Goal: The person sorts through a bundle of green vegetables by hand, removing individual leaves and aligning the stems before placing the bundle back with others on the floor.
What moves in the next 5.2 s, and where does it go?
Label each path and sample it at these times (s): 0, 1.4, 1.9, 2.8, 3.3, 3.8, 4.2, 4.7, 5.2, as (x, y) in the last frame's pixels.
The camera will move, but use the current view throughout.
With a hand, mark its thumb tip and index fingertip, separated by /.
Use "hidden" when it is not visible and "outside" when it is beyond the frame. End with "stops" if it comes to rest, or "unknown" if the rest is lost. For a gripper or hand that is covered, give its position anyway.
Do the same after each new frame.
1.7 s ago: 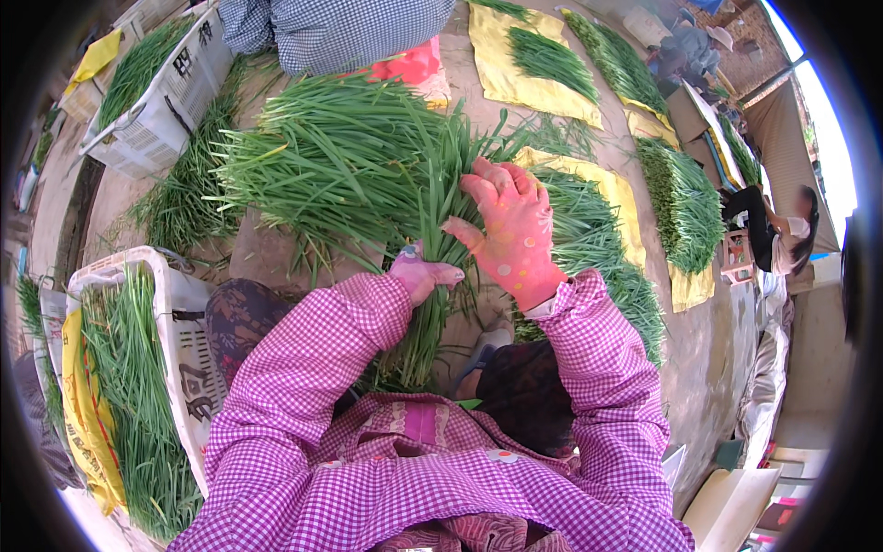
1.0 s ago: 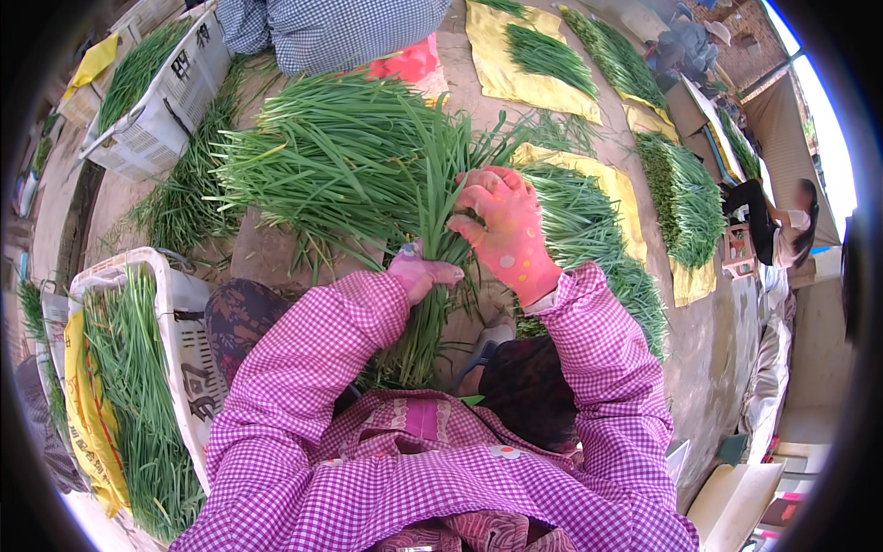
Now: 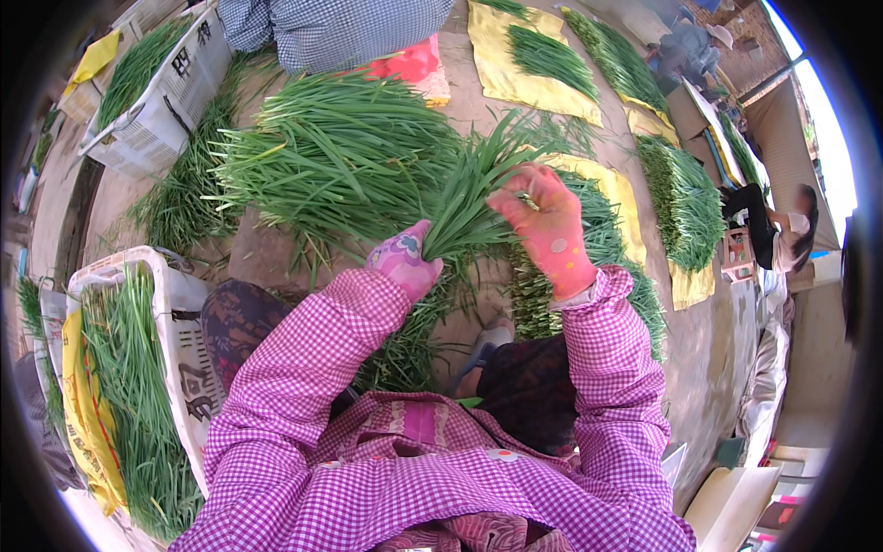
bundle of green chives: (448, 228) (423, 224) (424, 224) (434, 235) (424, 206) (381, 210) (389, 210) (392, 215) (423, 243)
left hand: (436, 265)/(415, 223) (396, 251)/(394, 205) (393, 249)/(392, 207) (397, 264)/(404, 217) (407, 244)/(397, 207) (407, 209)/(399, 191) (402, 209)/(416, 186) (415, 222)/(420, 229) (451, 266)/(454, 265)
right hand: (501, 199)/(510, 183) (494, 209)/(504, 196) (547, 178)/(549, 163) (522, 188)/(529, 170) (590, 152)/(591, 139) (408, 295)/(426, 219) (415, 309)/(409, 270) (437, 277)/(443, 259) (458, 227)/(456, 194)

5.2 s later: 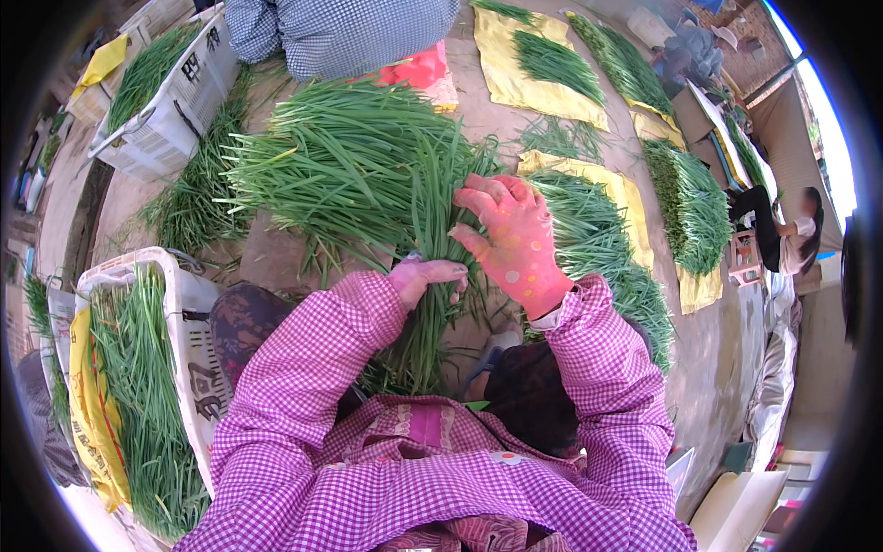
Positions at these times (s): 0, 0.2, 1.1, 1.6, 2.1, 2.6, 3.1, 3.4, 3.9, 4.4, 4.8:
bundle of green chives: (433, 246) (435, 244) (437, 246) (439, 251) (435, 248) (434, 250) (433, 249) (435, 248) (431, 242) (433, 246) (459, 241)
left hand: (460, 268)/(464, 267) (453, 264)/(463, 274) (454, 263)/(455, 267) (460, 274)/(458, 257) (456, 263)/(454, 253) (460, 266)/(457, 255) (457, 267)/(457, 253) (458, 268)/(459, 252) (448, 251)/(450, 253) (453, 263)/(455, 263) (458, 273)/(448, 241)
right hand: (467, 229)/(465, 197) (468, 235)/(471, 200) (525, 186)/(529, 172) (483, 214)/(486, 201) (508, 198)/(511, 175) (468, 236)/(467, 199) (458, 235)/(474, 208) (460, 239)/(472, 220) (506, 198)/(506, 183) (478, 228)/(483, 211) (579, 167)/(580, 150)

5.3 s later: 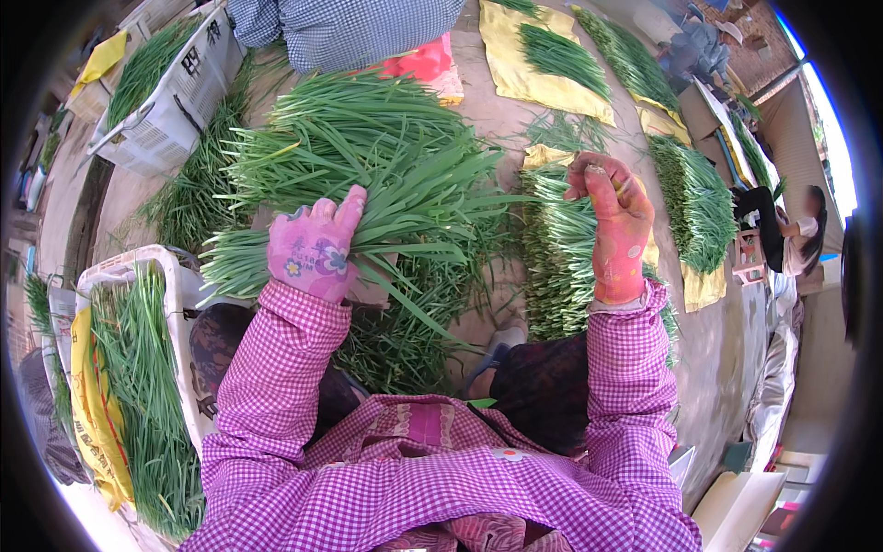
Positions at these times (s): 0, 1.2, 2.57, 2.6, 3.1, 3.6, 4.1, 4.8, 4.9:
bundle of green chives: (375, 228) (377, 230) (420, 264) (421, 264) (369, 227) (363, 227) (246, 205) (357, 196) (379, 198)
left hand: (359, 250)/(358, 190) (340, 241)/(362, 181) (390, 264)/(423, 238) (389, 262)/(422, 236) (333, 223)/(357, 184) (337, 219)/(350, 174) (256, 199)/(265, 181) (393, 202)/(403, 201) (420, 220)/(433, 212)
right hand: (585, 175)/(575, 160) (546, 191)/(544, 179) (540, 181)/(534, 180) (546, 178)/(539, 177) (524, 214)/(520, 187) (587, 167)/(569, 161) (443, 241)/(439, 193) (426, 270)/(380, 271) (462, 237)/(395, 243)

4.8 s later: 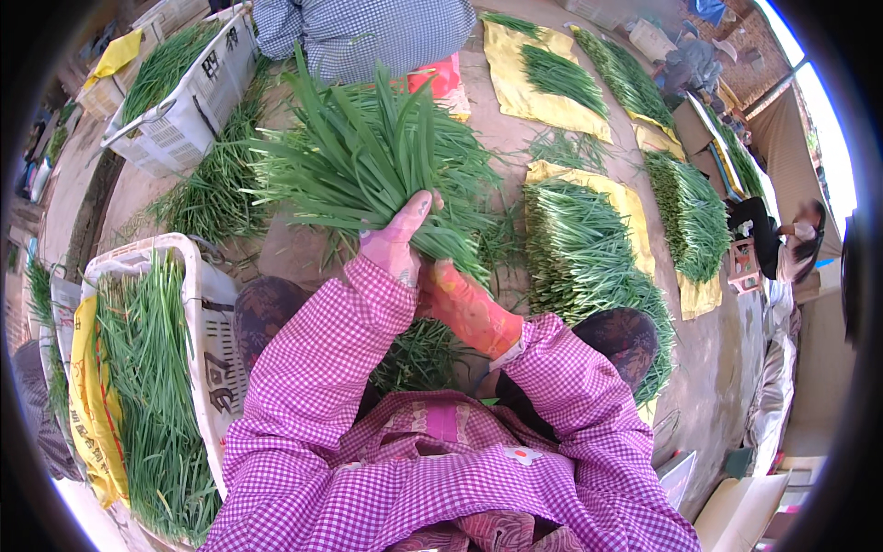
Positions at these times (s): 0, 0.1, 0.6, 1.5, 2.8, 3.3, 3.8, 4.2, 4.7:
bundle of green chives: (386, 193) (404, 196) (486, 272) (581, 275) (669, 335) (617, 383) (626, 308) (615, 312) (615, 312)
left hand: (421, 199)/(429, 200) (446, 216)/(455, 210) (493, 281)/(512, 256) (476, 239)/(485, 226) (431, 246)/(432, 244) (367, 260)/(368, 260) (361, 256)/(360, 260) (353, 252)/(352, 258) (350, 247)/(349, 253)
right hand: (450, 261)/(402, 266) (481, 234)/(416, 241) (543, 210)/(517, 203) (638, 234)/(626, 212) (732, 319)/(725, 303) (665, 373)/(662, 371) (665, 296)/(659, 297) (664, 330)/(666, 330) (651, 351)/(644, 359)

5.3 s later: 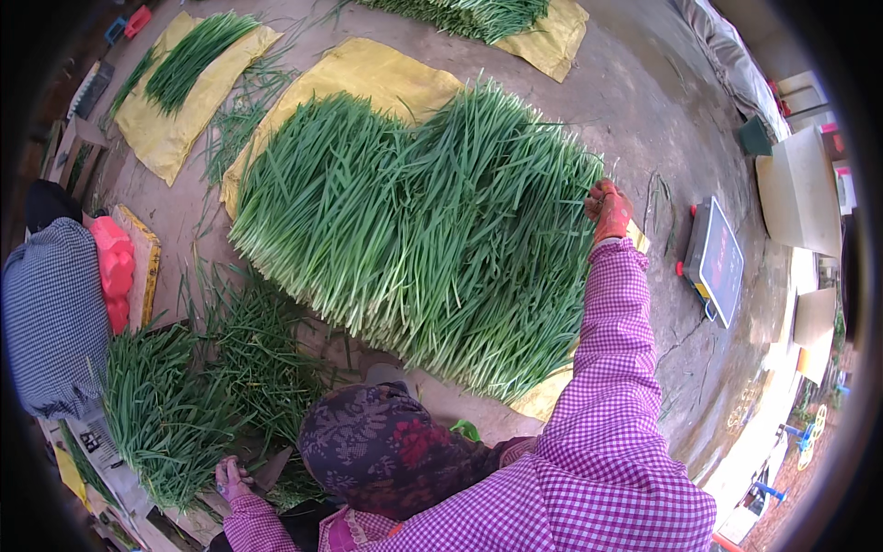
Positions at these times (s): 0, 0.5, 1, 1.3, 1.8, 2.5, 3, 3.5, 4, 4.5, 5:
single chive stalk: hidden hidden (553, 132) (601, 218) (235, 419) (246, 455) (247, 460) (249, 464) (250, 468) (209, 456) (210, 452)
single chive stalk: hidden hidden hidden hidden hidden hidden hidden hidden (563, 258) (416, 378) (320, 417)
left hand: (228, 459)/(232, 459) (228, 463)/(231, 463) (228, 461)/(232, 461) (227, 454)/(229, 451) (271, 400)/(230, 354) (238, 430)/(247, 413) (243, 444)/(250, 433) (246, 447)/(251, 437) (250, 445)/(257, 433) (222, 433)/(215, 396) (315, 450)/(318, 419)
right hand: (599, 181)/(598, 183) (509, 142)/(525, 127) (574, 115)/(567, 115) (612, 151)/(603, 151) (225, 437)/(215, 417) (618, 307)/(618, 295) (561, 181)/(563, 183) (566, 172)/(566, 174) (586, 291)/(576, 287) (413, 395)/(418, 377) (333, 425)/(327, 406)

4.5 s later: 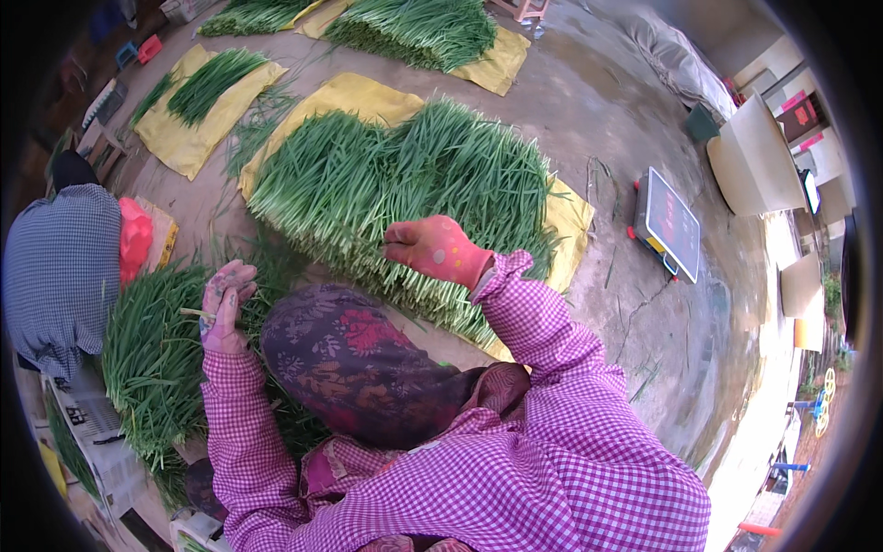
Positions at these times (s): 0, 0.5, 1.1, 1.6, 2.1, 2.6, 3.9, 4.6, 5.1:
single chive stalk: (211, 317) (212, 317) (214, 316) (240, 309) (244, 297) (240, 304) hidden hidden hidden
single chive stalk: (390, 244) (316, 274) (244, 278) (265, 280) (256, 278) (241, 281) hidden hidden hidden
left hand: (232, 289)/(234, 264) (306, 314)/(313, 287) (228, 285)/(239, 275) (241, 284)/(258, 270) (240, 273)/(263, 255) (217, 271)/(222, 253) (140, 436)/(137, 419) (139, 437)/(133, 422) (134, 486)/(126, 478)
right hand: (388, 255)/(393, 249) (325, 279)/(323, 267) (546, 267)/(551, 251) (277, 235)/(272, 239) (249, 284)/(240, 275) (266, 311)/(257, 291) (416, 244)/(398, 233) (261, 257)/(265, 247) (210, 365)/(213, 344)

